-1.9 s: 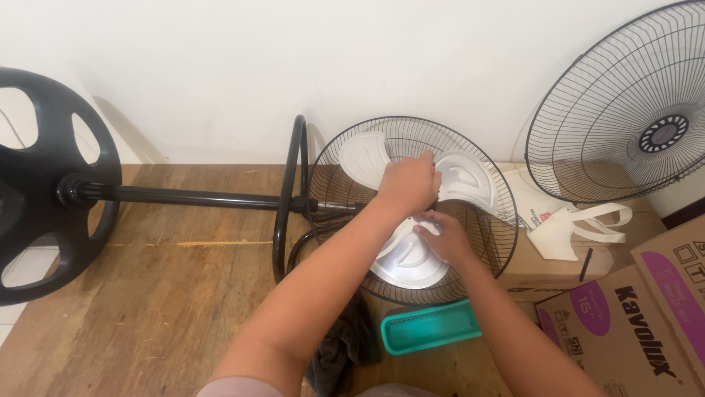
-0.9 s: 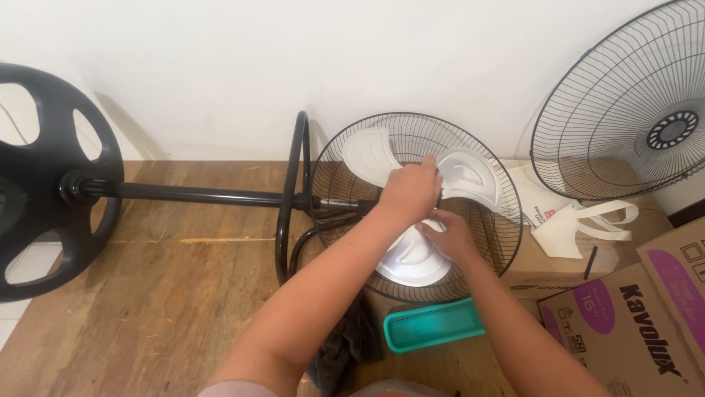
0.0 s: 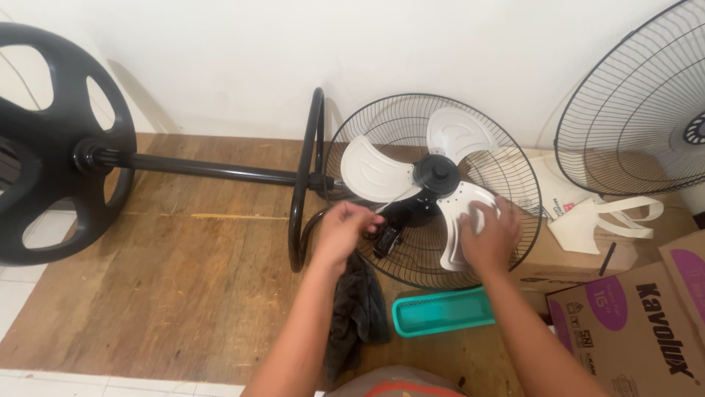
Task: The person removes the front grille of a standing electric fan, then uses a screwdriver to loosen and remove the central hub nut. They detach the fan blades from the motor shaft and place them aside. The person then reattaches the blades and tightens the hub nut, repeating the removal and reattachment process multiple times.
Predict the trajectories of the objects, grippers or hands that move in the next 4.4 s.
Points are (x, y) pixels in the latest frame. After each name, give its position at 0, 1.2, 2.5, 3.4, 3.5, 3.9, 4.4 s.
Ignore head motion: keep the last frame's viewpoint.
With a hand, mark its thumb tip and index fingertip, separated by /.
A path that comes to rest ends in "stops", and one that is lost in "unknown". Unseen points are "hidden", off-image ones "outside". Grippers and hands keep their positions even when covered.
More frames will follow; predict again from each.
orange-handled screwdriver: (377, 212) (327, 275) (324, 282) stops
left hand: (369, 213)/(369, 212) (328, 284)/(323, 277) (343, 291)/(339, 284) (400, 309)/(393, 305) (399, 310)/(393, 304) (398, 309)/(393, 300) (379, 315)/(374, 305)
right hand: (463, 217)/(472, 206) (335, 251)/(332, 243) (356, 294)/(357, 291) (408, 311)/(406, 306) (410, 310)/(406, 304) (487, 292)/(497, 285) (499, 291)/(501, 300)

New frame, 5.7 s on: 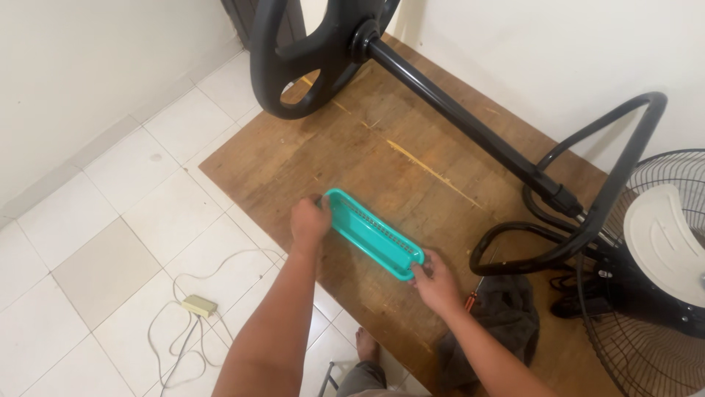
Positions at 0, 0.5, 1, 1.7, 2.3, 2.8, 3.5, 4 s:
teal plastic tray: (373, 235) (373, 221) stops
orange-handled screwdriver: (474, 294) (472, 289) (470, 284) (473, 307) (551, 335) outside outside outside
white three-blade fan propeller: (704, 293) (704, 293) (704, 293) (704, 293) outside outside outside outside
left hand: (326, 197)/(322, 197) (474, 301)/(463, 301) (473, 299)/(457, 283) (467, 312)/(459, 312) (545, 336)/(528, 322) outside outside outside
right hand: (415, 264)/(416, 253) (466, 309)/(466, 300) (499, 318)/(495, 305) outside outside outside (696, 323)/outside (697, 323)/outside

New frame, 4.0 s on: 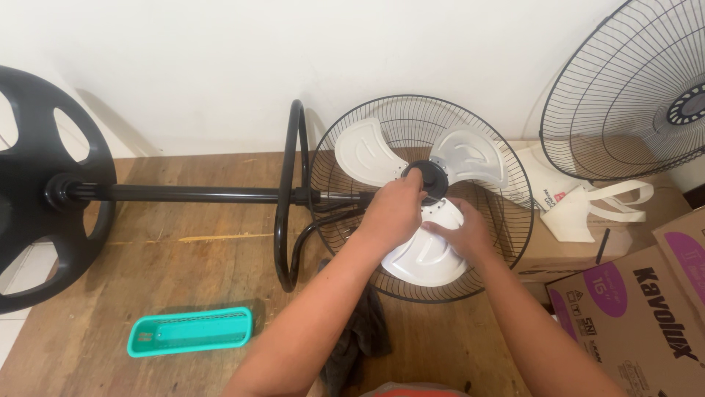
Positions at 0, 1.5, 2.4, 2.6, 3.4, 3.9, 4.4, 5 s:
left hand: (424, 192)/(414, 191) (454, 176)/(455, 170) (431, 203)/(434, 183) (439, 183)/(437, 173) (455, 174)/(454, 164) (468, 165)/(458, 165) (460, 183)/(457, 172) (454, 167)/(444, 154)
right hand: (425, 227)/(444, 203) (425, 227)/(445, 202) (427, 225)/(446, 201) (426, 225)/(444, 201) (424, 224)/(439, 202) (428, 223)/(436, 198) (434, 202)/(447, 202) (442, 202)/(450, 199)

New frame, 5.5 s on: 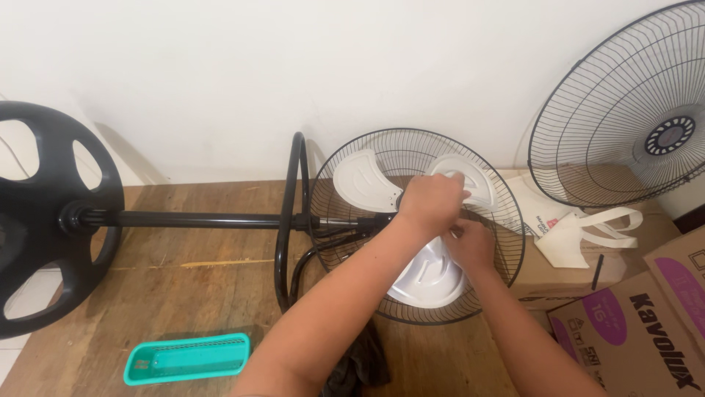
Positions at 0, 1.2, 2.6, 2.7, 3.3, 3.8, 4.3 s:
orange-handled screwdriver: hidden hidden (413, 219) (405, 227) (372, 245) (377, 248) (378, 257)
left hand: (465, 196)/(451, 194) (463, 194)/(442, 191) (415, 214)/(399, 219) (401, 224)/(391, 230) (350, 248)/(354, 249) (366, 256)/(363, 246) (380, 261)/(373, 239)
right hand: (441, 230)/(450, 226) (438, 228)/(444, 224) (448, 223)/(450, 220) (451, 222)/(452, 219) (432, 235)/(434, 237) (409, 257)/(413, 253) (388, 255)/(393, 248)

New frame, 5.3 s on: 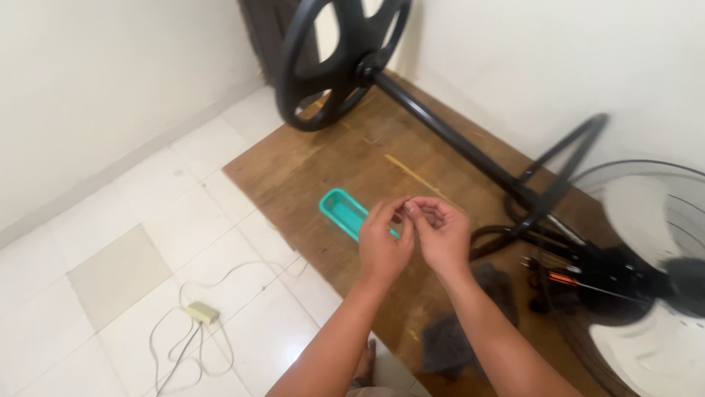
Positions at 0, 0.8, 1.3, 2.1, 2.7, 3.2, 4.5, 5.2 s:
orange-handled screwdriver: (582, 285) (582, 285) (582, 285) (582, 285) (572, 274) (566, 267) (689, 267) (689, 268)
white three-blade fan propeller: (685, 287) (685, 287) (685, 287) (685, 287) (685, 287) (664, 264) (650, 262) (649, 262)
left hand: (408, 215)/(406, 201) (330, 226)/(315, 210) (330, 225)/(317, 208) (358, 177)/(353, 176) (614, 217)/(613, 210) (552, 266)/(554, 260) (693, 264)/(684, 252) (690, 268)/(684, 253)
right hand: (411, 209)/(411, 204) (337, 225)/(335, 219) (339, 224)/(338, 218) (365, 166)/(367, 162) (605, 211)/(607, 206) (653, 301)/(697, 296) (638, 299)/(684, 269) (636, 298)/(684, 269)

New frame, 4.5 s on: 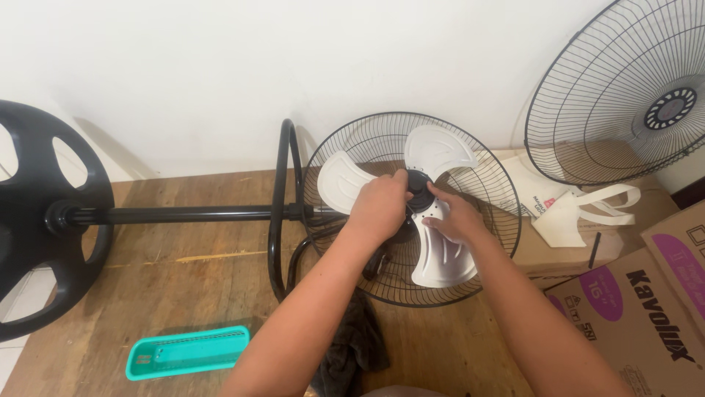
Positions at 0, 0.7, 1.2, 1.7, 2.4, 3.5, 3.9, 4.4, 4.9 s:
left hand: (409, 193)/(399, 188) (412, 195)/(402, 187) (430, 185)/(427, 186) (435, 197)/(422, 172) (428, 168)/(412, 163) (444, 166)/(430, 177) (440, 180)/(436, 162) (442, 172)/(430, 169) (439, 170)/(423, 176)
right hand: (423, 224)/(429, 183) (423, 224)/(429, 182) (424, 222)/(434, 193) (424, 221)/(431, 198) (423, 223)/(434, 186) (423, 221)/(430, 197) (421, 221)/(431, 191) (425, 222)/(427, 211) (419, 220)/(424, 215)

